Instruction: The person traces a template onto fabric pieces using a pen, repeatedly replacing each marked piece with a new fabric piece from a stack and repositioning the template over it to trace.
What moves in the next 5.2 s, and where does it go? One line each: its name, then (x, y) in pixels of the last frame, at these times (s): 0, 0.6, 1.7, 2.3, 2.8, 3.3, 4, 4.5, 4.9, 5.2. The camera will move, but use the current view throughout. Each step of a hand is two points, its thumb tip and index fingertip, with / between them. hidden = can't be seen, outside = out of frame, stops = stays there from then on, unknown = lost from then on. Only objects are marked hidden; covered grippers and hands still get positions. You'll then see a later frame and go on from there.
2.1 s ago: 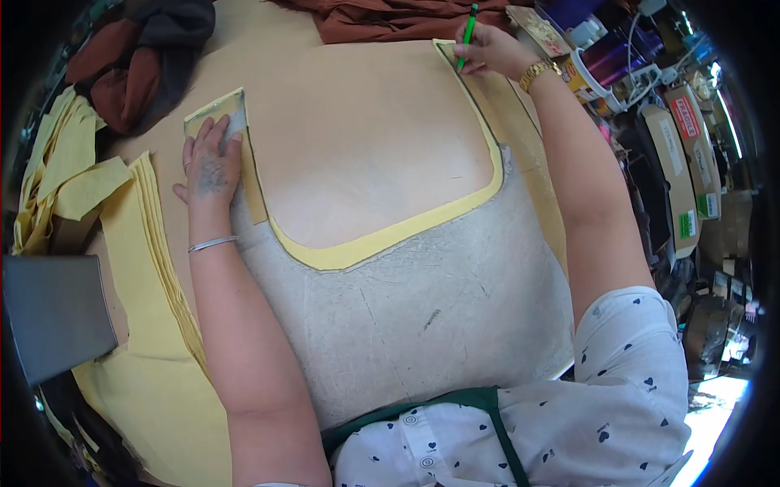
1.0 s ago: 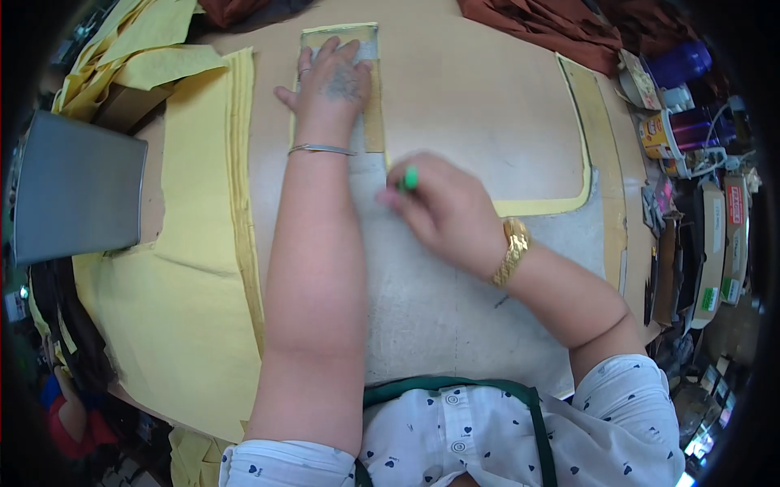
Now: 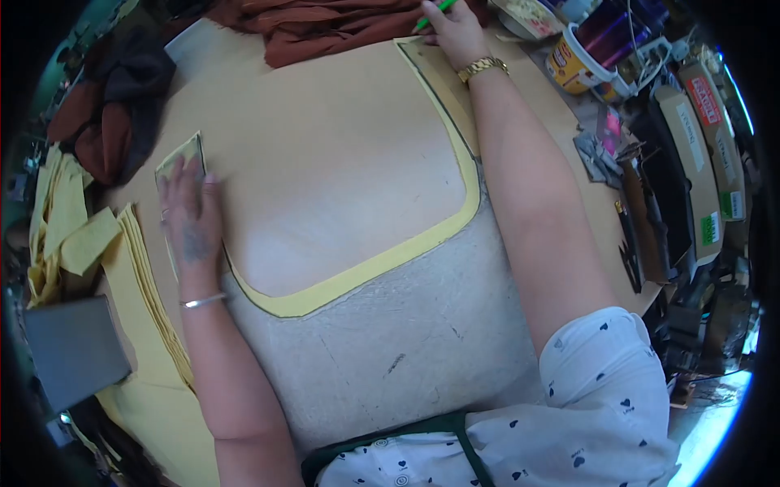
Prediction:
green pen: (434, 13) (418, 20) (507, 40) (604, 222) (619, 335) (607, 238) (596, 280) (622, 313) (621, 291) (614, 274)
grey U-shaped cardboard template: (390, 341) (390, 341) (390, 341) (390, 341) (390, 341) (390, 341) (397, 308) (418, 318) (452, 321) (437, 302)
yellow U-shaped fabric piece: (372, 268) (372, 268) (372, 268) (372, 268) (372, 268) (372, 268) (372, 268) (372, 268) (372, 268) (403, 315)
left hand: (212, 179)/(199, 157) (479, 131)/(451, 76) (488, 143)/(454, 76) (490, 141)/(467, 84) (572, 317)/(579, 246) (574, 325)/(576, 250) (275, 431)/(240, 427) (270, 454)/(258, 432) (294, 435)/(261, 437) (291, 418)/(288, 413)
right hand: (425, 2)/(430, 12) (413, 15)/(420, 14) (493, 42)/(501, 42) (591, 227)/(595, 224) (609, 333)/(615, 326) (603, 253)/(603, 226) (584, 299)/(587, 288) (602, 327)/(602, 317) (608, 303)/(622, 291) (603, 288)/(616, 278)

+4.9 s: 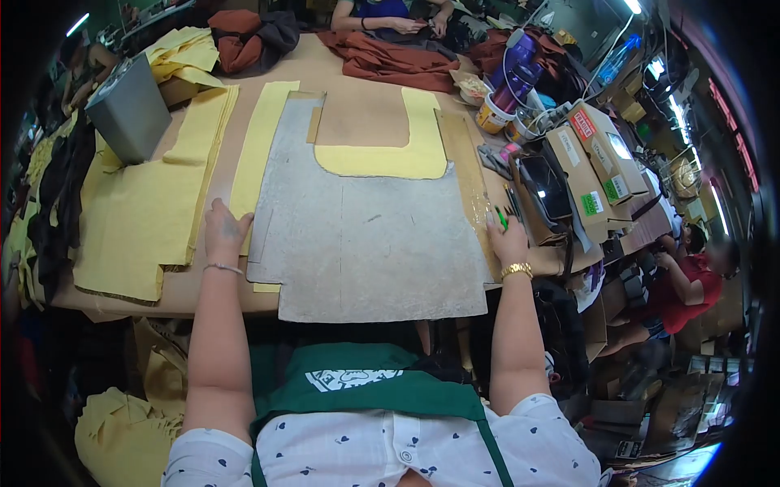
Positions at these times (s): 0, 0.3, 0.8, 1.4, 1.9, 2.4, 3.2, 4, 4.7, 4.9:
grey U-shaped cardboard template: (378, 237) (370, 241) (372, 231) (380, 215) (395, 252) (376, 261) (372, 261) (371, 261) (367, 263) (445, 277)
yellow U-shaped fabric piece: (366, 162) (355, 160) (67, 362) (143, 479) (99, 411) stops
yellow U-shaped fabric piece: (144, 207) (144, 207) (144, 207) (144, 207) (144, 207) (133, 215) (127, 214) (123, 209) (166, 212) (284, 191)
left hand: (248, 216)/(224, 210) (252, 213)/(247, 219) (29, 281)/(35, 259) unknown
right hand: (489, 224)/(504, 225) (484, 212)/(500, 220) (477, 209)/(499, 204) (485, 210)/(505, 210) (483, 211)/(500, 216) (483, 212)/(498, 218) (485, 212)/(499, 219) (485, 213)/(500, 220) (484, 211)/(498, 218) (496, 213)/(506, 216)

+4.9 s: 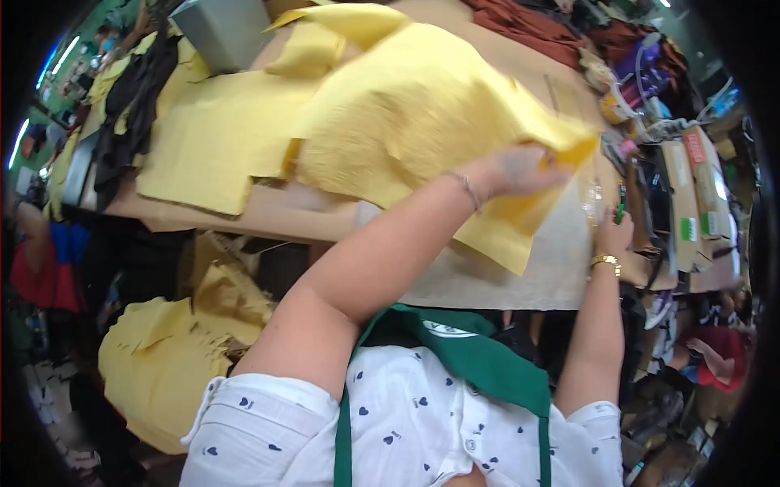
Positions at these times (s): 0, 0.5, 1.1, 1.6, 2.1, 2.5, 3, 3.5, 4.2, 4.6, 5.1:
green pen: (620, 207) (560, 247) (644, 318) (691, 85) (591, 254) (555, 188) (553, 181) (551, 176) (606, 214) (621, 211) (715, 286)
grey U-shaped cardboard template: (555, 256) (528, 202) (528, 202) (528, 202) (528, 202) (528, 202) (528, 202) (528, 202) (612, 193) (631, 210) (673, 206)
yellow U-shaped fabric piece: (420, 122) (528, 175) (524, 212) outside (511, 219) (493, 209) (510, 184) (507, 190) stops
left hand: (563, 178)/(549, 156) (418, 105)/(389, 87) (348, 98)/(371, 80) outside (354, 254)/(366, 244) (378, 91)/(359, 88) (407, 22)/(392, 4) (393, 85)/(366, 67) (420, 184)/(406, 145) (389, 163)/(370, 126) (400, 146)/(379, 113)
right hand: (609, 206)/(616, 213) (547, 260)/(567, 247) (619, 308)/(629, 301) (688, 83)/(690, 73) (588, 269)/(593, 259) (550, 194)/(561, 186) (548, 187)/(559, 180) (547, 182)/(559, 177) (598, 214)/(607, 221) (606, 207)/(601, 202) (711, 257)/(713, 256)

